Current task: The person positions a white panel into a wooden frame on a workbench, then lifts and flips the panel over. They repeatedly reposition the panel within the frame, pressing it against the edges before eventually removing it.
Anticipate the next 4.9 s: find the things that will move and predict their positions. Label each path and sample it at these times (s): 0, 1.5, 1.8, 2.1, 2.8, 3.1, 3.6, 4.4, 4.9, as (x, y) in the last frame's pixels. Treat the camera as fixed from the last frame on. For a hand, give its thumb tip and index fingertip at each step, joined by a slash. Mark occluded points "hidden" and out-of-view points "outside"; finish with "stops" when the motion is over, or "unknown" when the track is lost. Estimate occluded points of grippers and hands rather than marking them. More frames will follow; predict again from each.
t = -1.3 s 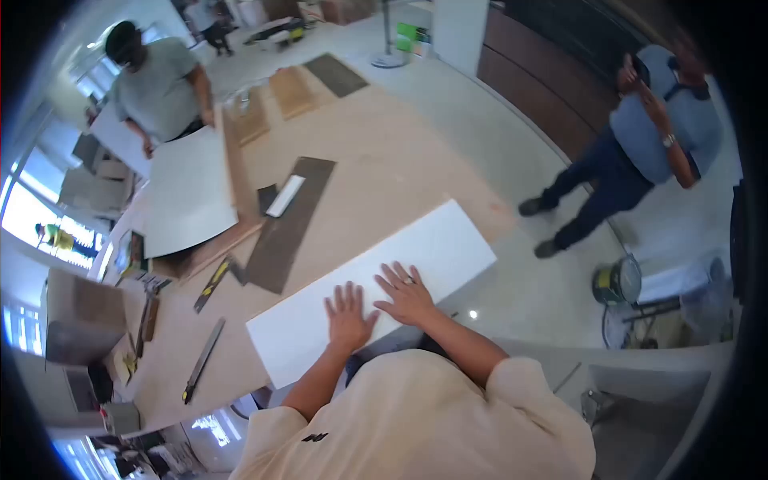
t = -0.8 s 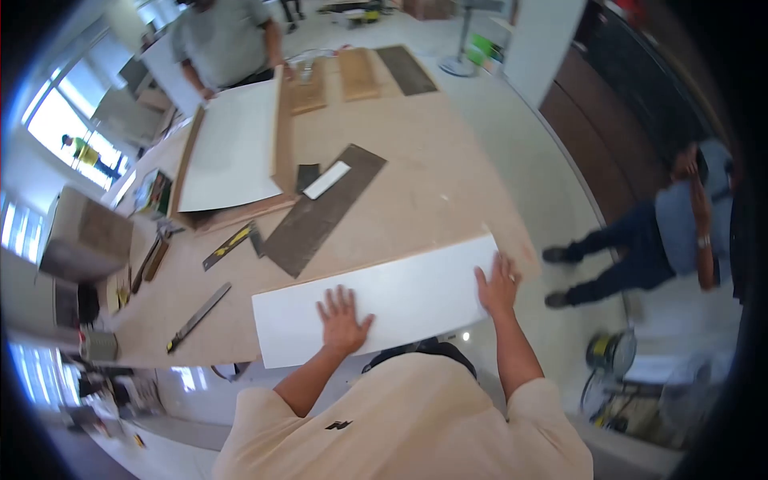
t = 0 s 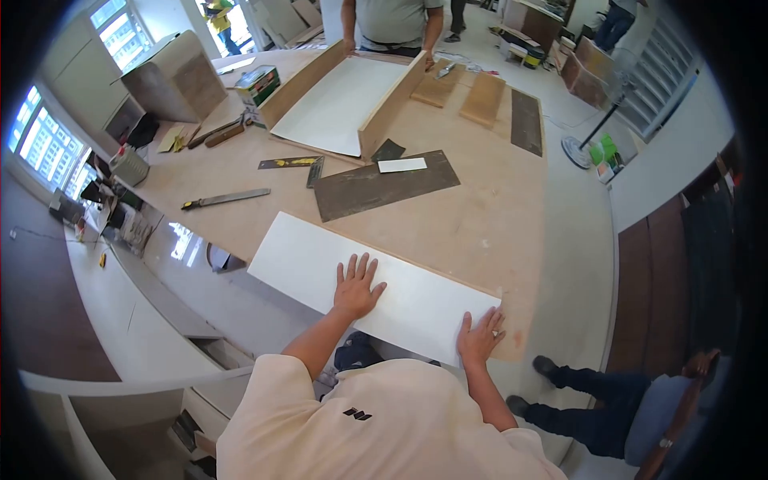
large white laminate sheet: (340, 104) (288, 91) (294, 91) (298, 91) (296, 91) (298, 93) (300, 91) (301, 87) (296, 86)
left hand: (383, 285)/(373, 260) (268, 141)/(273, 130) (269, 137)/(273, 134) (273, 142)/(275, 140) (281, 143)/(283, 132) (280, 145)/(283, 133) stops
right hand: (469, 316)/(496, 310) (326, 159)/(340, 150) (340, 163)/(350, 158) stops

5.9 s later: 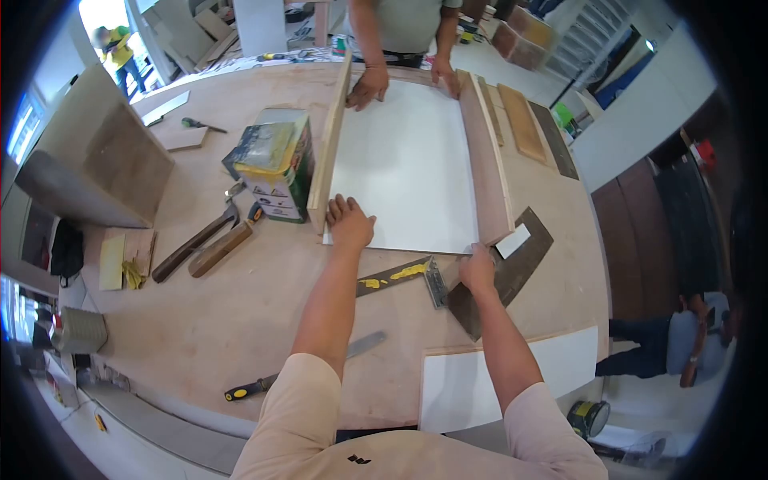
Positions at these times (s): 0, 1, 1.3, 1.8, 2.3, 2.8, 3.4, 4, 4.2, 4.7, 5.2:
large white laminate sheet: (404, 166) (413, 167) (412, 164) (415, 164) (421, 164) (416, 166) (416, 165) (416, 164) stops
left hand: (371, 218)/(347, 198) (372, 256)/(358, 212) (363, 247)/(359, 226) (359, 242)/(357, 221) (359, 249)/(355, 229) (333, 235)/(331, 233) (329, 236)/(330, 233) (328, 235)/(329, 234) (328, 235)/(329, 234) (345, 232)/(350, 225) (350, 233)/(357, 227)
right hand: (467, 257)/(474, 243) (479, 246)/(477, 243) (477, 247)/(477, 243) (472, 238)/(471, 237) (474, 238)/(469, 234) (467, 228)/(453, 220) (463, 228)/(447, 218) (461, 230)/(444, 216) (464, 231)/(446, 214) (458, 228)/(438, 211) (463, 234)/(438, 211)

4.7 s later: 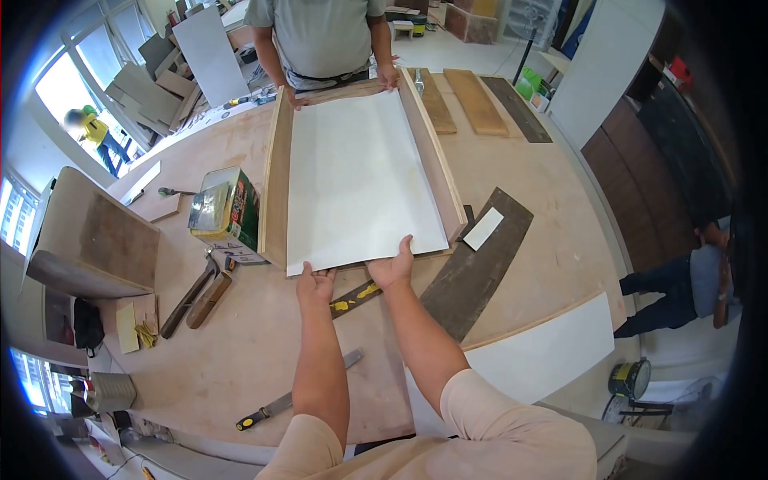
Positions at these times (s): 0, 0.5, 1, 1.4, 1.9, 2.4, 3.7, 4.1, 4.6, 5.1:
right hand: (410, 234)/(387, 222) (417, 239)/(387, 222) (419, 242)/(388, 222) (418, 241)/(388, 220) (418, 242)/(389, 222) (404, 234)/(382, 226) (422, 243)/(394, 226) (420, 240)/(394, 224) (401, 246)/(407, 241) (400, 247)/(404, 245)

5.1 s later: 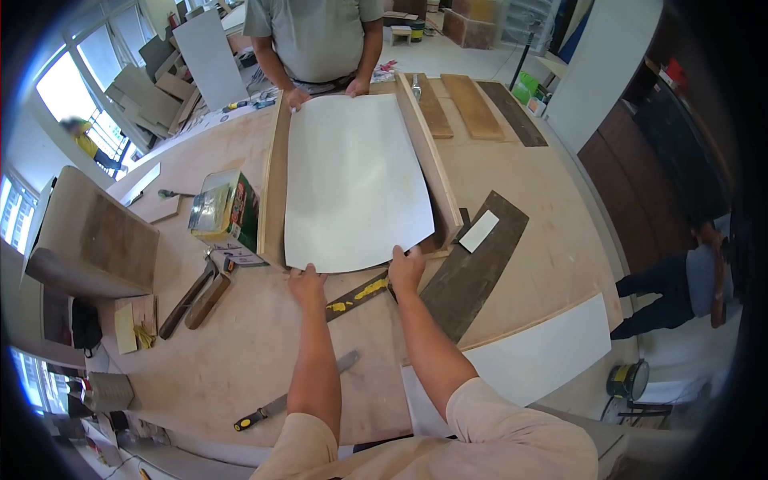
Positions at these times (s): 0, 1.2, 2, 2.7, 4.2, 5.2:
large white laminate sheet: (353, 181) (342, 177) (345, 178) (304, 245) (249, 335) (247, 343)
left hand: (312, 264)/(309, 258) (300, 251)/(290, 237) (291, 241)/(281, 232) (205, 377)/(193, 352) (156, 465)/(158, 444) (163, 464)/(167, 450)
right hand: (397, 249)/(401, 247) (403, 246)/(404, 243) (407, 252)/(407, 250) (395, 226)/(380, 234) (366, 238)/(349, 234) (357, 260)/(354, 266)

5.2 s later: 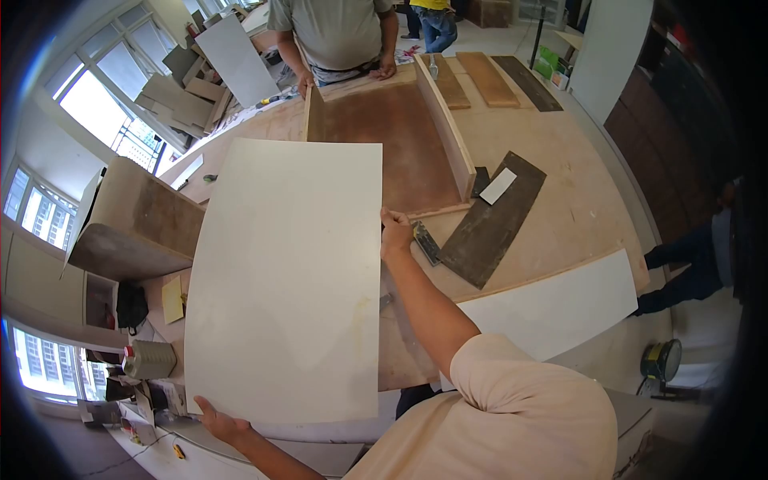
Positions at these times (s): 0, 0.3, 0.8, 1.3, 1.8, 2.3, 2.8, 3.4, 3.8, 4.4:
large white laminate sheet: (288, 276) (290, 275) (282, 271) (292, 279) (297, 282) (296, 283) (296, 281) (317, 268) (343, 214) (370, 146)
left hand: (194, 396)/(201, 387) (196, 398)/(204, 388) (196, 396)/(205, 379) (201, 394)/(210, 378) (207, 396)/(215, 381) (208, 395)/(217, 381) (213, 398)/(221, 382) (240, 411)/(244, 393) (285, 342)/(269, 326) (333, 198)/(327, 193)
right hand: (385, 208)/(382, 214) (386, 210)/(386, 216) (391, 276)/(388, 281) (383, 204)/(370, 210) (389, 218)/(385, 219) (387, 242)/(379, 246) (410, 247)/(406, 253) (408, 287)/(402, 274) (432, 220)/(425, 212) (424, 229)/(433, 204)

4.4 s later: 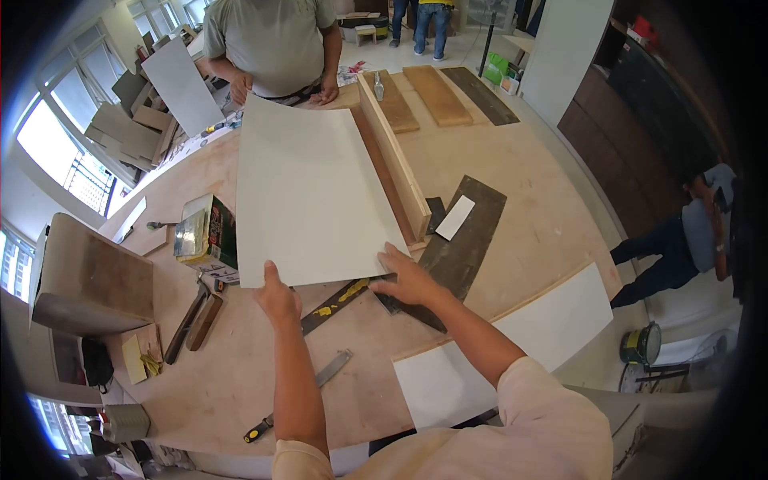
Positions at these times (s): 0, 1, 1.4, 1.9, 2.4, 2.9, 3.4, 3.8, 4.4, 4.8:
large white laminate sheet: (307, 196) (322, 187) (324, 189) (322, 189) (320, 190) (323, 185) (326, 187) (329, 190) (310, 198) (306, 200)
left hand: (271, 263)/(264, 254) (285, 233)/(283, 228) (286, 249)/(285, 245) (287, 248)/(287, 250) (291, 251)/(284, 245) (307, 250)/(292, 237) (308, 256)/(293, 244) (313, 256)/(301, 248) (276, 281)/(284, 281) (279, 284)/(290, 289)
right hand: (376, 283)/(384, 251) (395, 260)/(397, 245) (382, 262)/(393, 241) (356, 221)/(383, 200) (354, 216)/(382, 192) (365, 225)/(389, 200) (372, 244)/(395, 219) (377, 265)/(403, 231) stops

